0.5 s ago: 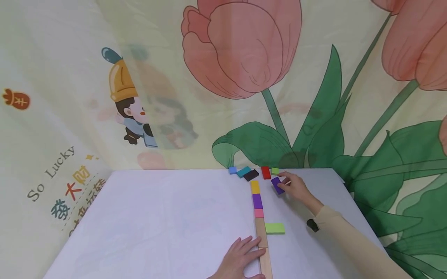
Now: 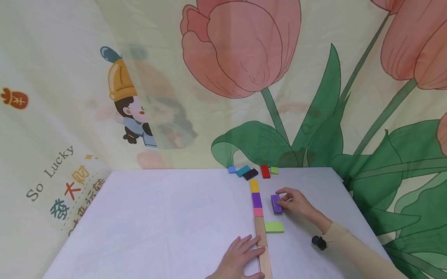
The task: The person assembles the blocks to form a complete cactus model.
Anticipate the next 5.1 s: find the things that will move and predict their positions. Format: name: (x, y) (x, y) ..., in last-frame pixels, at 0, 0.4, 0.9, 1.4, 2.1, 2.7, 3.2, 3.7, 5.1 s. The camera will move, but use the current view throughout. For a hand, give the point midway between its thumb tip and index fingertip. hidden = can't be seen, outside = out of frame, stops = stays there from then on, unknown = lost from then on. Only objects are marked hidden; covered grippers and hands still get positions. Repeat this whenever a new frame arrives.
purple rectangular block: (277, 204) (277, 210) (276, 212) stops
red rectangular block: (265, 171) (265, 171) (265, 171) (265, 171) (265, 171) (265, 171) (265, 171) (265, 171) (270, 179)
right hand: (276, 200) (276, 207) (276, 209) (275, 210) (277, 209) (277, 209) (276, 205) (274, 182) (269, 175)

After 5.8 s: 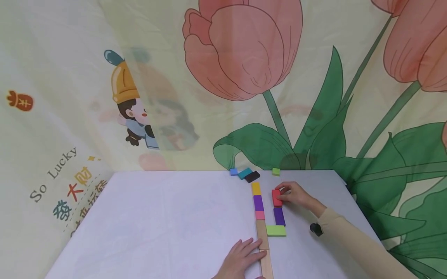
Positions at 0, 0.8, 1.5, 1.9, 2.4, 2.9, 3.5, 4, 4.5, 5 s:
right hand: (276, 195) (275, 196) (275, 195) (275, 188) (268, 182) (262, 181) (258, 180) (255, 177) (254, 177) (250, 174)

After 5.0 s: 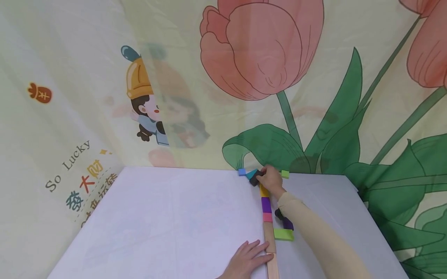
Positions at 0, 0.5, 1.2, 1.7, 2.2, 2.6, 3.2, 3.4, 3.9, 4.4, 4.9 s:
dark brown rectangular block: (256, 179) (254, 181) (245, 213) (248, 217) (251, 222) stops
right hand: (259, 175) (253, 176) (244, 209) (249, 219) (252, 225) (253, 226) (254, 226) (257, 222) (280, 210) (285, 212) (287, 210)

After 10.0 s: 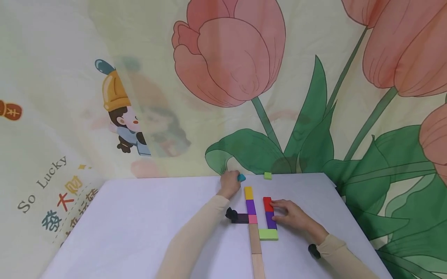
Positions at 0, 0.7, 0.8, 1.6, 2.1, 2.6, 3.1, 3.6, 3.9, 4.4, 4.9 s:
teal rectangular block: (241, 177) (233, 180) (230, 181) (228, 197) (231, 201) (232, 203) stops
left hand: (238, 179) (234, 181) (232, 181) (230, 196) (232, 201) (233, 202) (234, 203) (233, 199) (226, 181) (226, 178) (227, 178)

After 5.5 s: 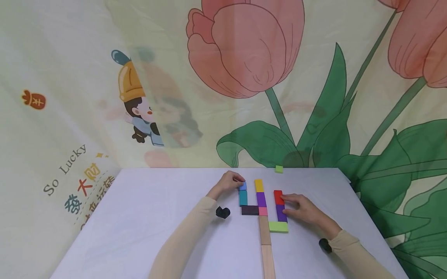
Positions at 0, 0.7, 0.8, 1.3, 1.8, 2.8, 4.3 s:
left hand: (243, 183) (243, 184) (243, 184) (242, 185) (243, 184) (244, 189) (245, 201)

